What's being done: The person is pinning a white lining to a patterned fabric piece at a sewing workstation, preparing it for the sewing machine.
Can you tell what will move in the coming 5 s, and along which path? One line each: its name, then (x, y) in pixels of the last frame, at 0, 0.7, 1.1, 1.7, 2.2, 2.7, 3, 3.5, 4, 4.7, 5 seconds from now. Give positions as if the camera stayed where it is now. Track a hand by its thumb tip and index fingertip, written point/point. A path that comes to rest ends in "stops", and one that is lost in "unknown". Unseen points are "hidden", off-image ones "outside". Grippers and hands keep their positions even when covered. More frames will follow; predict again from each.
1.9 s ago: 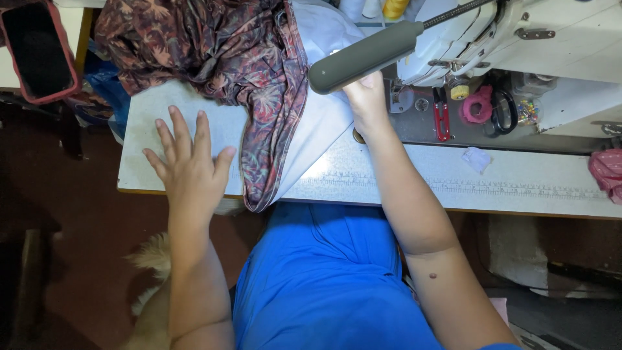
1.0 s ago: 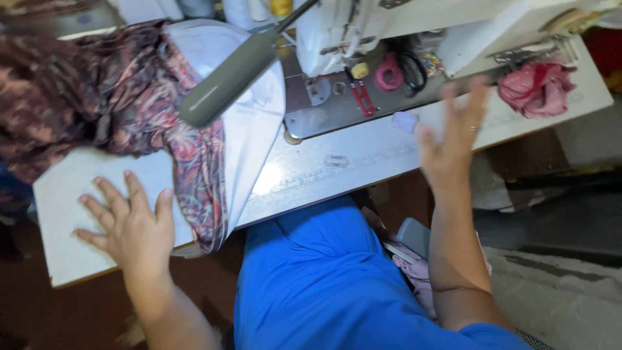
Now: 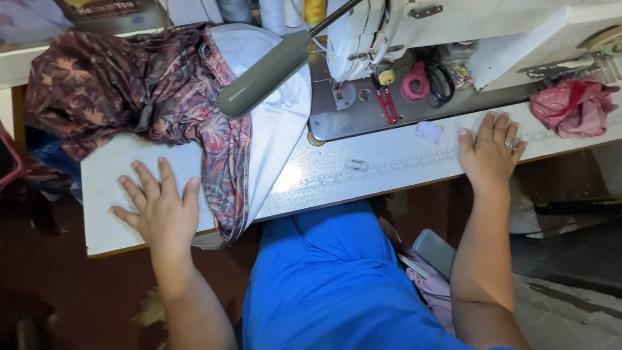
small metal razor blade: (357, 165) (357, 165) (357, 165) (357, 165) (357, 165) (349, 159) (344, 154) (336, 147) (302, 135) (255, 119) (256, 133)
left hand: (192, 176)/(159, 159) (161, 162)/(124, 148) (161, 159)/(123, 146) (160, 159)/(122, 146) (157, 163)/(123, 150) (262, 186)/(234, 153) (262, 212)/(243, 185) (262, 164)/(243, 158) (232, 142)/(228, 147) (235, 138)/(232, 143) (232, 139)/(231, 141)
right hand: (466, 130)/(492, 114) (483, 108)/(525, 99) (473, 115)/(505, 104) (483, 114)/(511, 96) (350, 188)/(357, 156) (345, 201)/(342, 180) (348, 199)/(345, 194) (338, 147)/(333, 145) (248, 105)/(246, 109) (250, 127)/(254, 129) (259, 137)/(262, 141)

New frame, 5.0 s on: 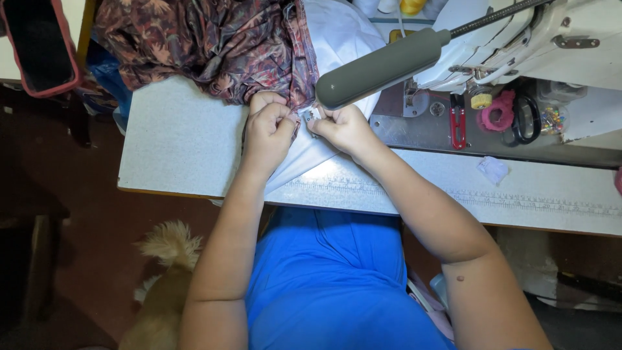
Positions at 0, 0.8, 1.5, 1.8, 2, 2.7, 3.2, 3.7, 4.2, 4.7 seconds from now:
small metal razor blade: (310, 115) (307, 118) (325, 125) (313, 115) (308, 116) (323, 76) (324, 91) (325, 107) (313, 118) (308, 116)
left hand: (290, 117)/(289, 119) (292, 119)/(289, 122) (284, 117)/(285, 122) (289, 122)/(288, 124) (284, 122)/(283, 125) (291, 104)/(287, 104) (287, 104)/(281, 104) (291, 115)/(287, 112) (297, 120)/(291, 117) (296, 120)/(289, 121)
right hand: (315, 121)/(317, 126) (310, 120)/(327, 128) (321, 108)/(322, 109) (317, 123)/(318, 128) (307, 126)/(308, 131) (312, 101)/(319, 98) (335, 95)/(341, 92) (323, 103)/(328, 94) (313, 117)/(310, 103) (309, 116)/(323, 129)

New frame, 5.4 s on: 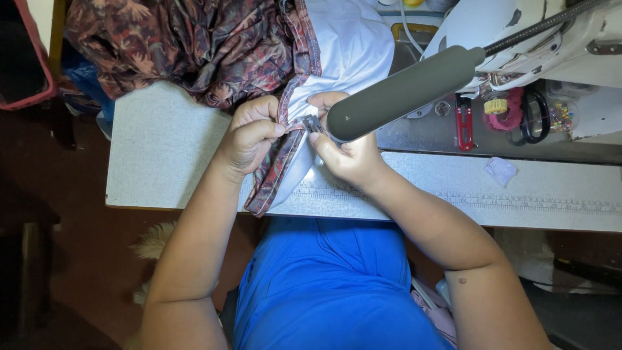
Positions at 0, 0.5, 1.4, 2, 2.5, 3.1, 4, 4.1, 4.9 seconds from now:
small metal razor blade: (312, 124) (307, 127) (317, 129) (309, 128) (313, 129) (311, 127) (308, 125) (312, 117) (278, 131)
left hand: (284, 129)/(282, 125) (286, 131)/(285, 128) (299, 139)/(287, 129) (297, 137)/(285, 131) (290, 130)/(284, 124) (273, 109)/(272, 102) (254, 168)/(247, 161) (276, 148)/(263, 156) (259, 135)/(258, 136)
right hand: (313, 131)/(317, 123) (310, 132)/(328, 145) (312, 136)/(310, 107) (312, 130)/(327, 147) (314, 131)/(330, 146) (325, 115)/(328, 101) (306, 130)/(312, 141) (308, 126)/(311, 134) (283, 135)/(293, 141)

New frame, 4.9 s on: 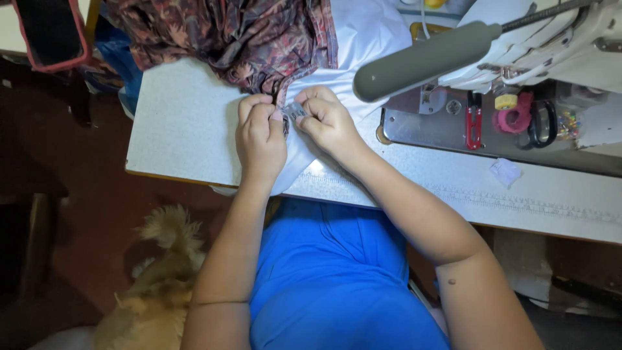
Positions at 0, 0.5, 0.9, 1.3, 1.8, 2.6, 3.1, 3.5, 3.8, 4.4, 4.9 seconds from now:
small metal razor blade: (294, 112) (294, 111) (295, 111) (291, 112) (315, 99) (288, 121) (290, 124) (284, 126) (302, 115) (286, 128) (283, 130)
left hand: (276, 115)/(275, 115) (276, 113)/(277, 116) (270, 111)/(273, 115) (269, 110)/(273, 116) (283, 118)/(275, 127) (270, 123)/(271, 127) (259, 122)/(262, 129) (260, 121)/(264, 130) (265, 125)/(267, 134) (270, 132)/(267, 136) (270, 132)/(266, 137)
right hand: (298, 117)/(307, 123) (297, 115)/(305, 125) (299, 116)/(309, 126) (296, 118)/(308, 128) (314, 107)/(320, 121) (292, 124)/(302, 135) (293, 127)/(305, 138) (289, 132)/(303, 141) (303, 120)/(312, 135) (290, 131)/(302, 144) (287, 133)/(298, 146)

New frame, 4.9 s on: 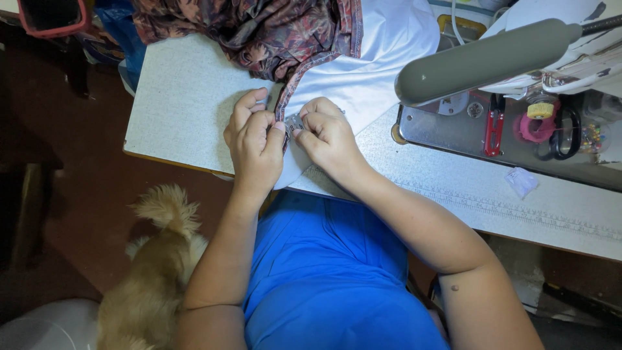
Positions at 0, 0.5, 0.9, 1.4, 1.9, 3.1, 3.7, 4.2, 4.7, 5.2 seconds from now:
patterned garment with white lining: (293, 39) (292, 39) (293, 41) (292, 40) (293, 40) (291, 42) (292, 44) (291, 45) (288, 46) (290, 57)
small metal razor blade: (294, 123) (293, 125) (299, 122) (298, 127) (288, 133) (298, 132) (286, 143) (291, 138) (298, 146) (278, 161)
left hand: (279, 124)/(275, 130) (271, 122)/(270, 131) (267, 122)/(266, 130) (281, 135)/(273, 140) (273, 135)/(268, 139) (280, 145)/(272, 150) (269, 148)/(266, 155) (263, 149)/(260, 155) (275, 156)/(269, 162) (262, 161)/(261, 164)
right hand: (298, 128)/(309, 142) (296, 131)/(310, 144) (305, 128)/(315, 144) (300, 131)/(315, 148) (290, 136)/(303, 148) (299, 139)/(314, 155) (288, 147)/(304, 159) (295, 145)/(309, 153) (299, 153)/(312, 166) (281, 166)/(293, 178)

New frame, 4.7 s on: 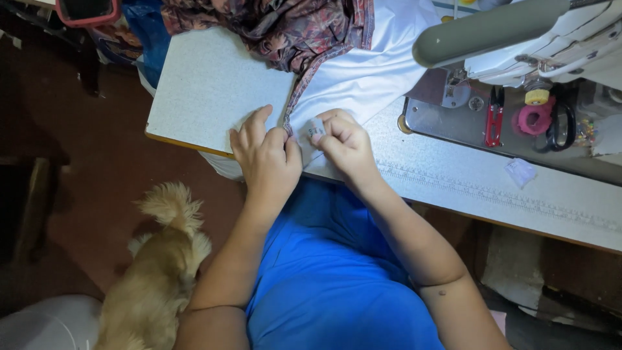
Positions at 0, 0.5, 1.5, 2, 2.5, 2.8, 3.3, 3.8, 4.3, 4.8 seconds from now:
patterned garment with white lining: (309, 34) (311, 45) (310, 46) (310, 45) (304, 25) (314, 20) (332, 23) (317, 18) (314, 10) (305, 11)
small metal razor blade: (315, 128) (296, 142) (292, 147) (290, 151) (366, 92) (387, 88) hidden hidden hidden hidden
left hand: (291, 139)/(286, 145) (280, 143)/(278, 146) (273, 147)/(273, 152) (270, 146)/(271, 154) (329, 92)/(333, 89) (341, 98)/(340, 102) (331, 140)/(333, 135) (315, 161)/(314, 146) (303, 170)/(303, 161) (306, 168)/(300, 160)
right hand: (315, 135)/(327, 148) (298, 147)/(309, 159) (293, 154)/(306, 162) (291, 156)/(305, 164) (363, 104)/(369, 112) (389, 99)/(386, 102) (479, 71)/(472, 85) (391, 44)/(408, 24) (421, 61)/(427, 62) (385, 61)/(385, 67)

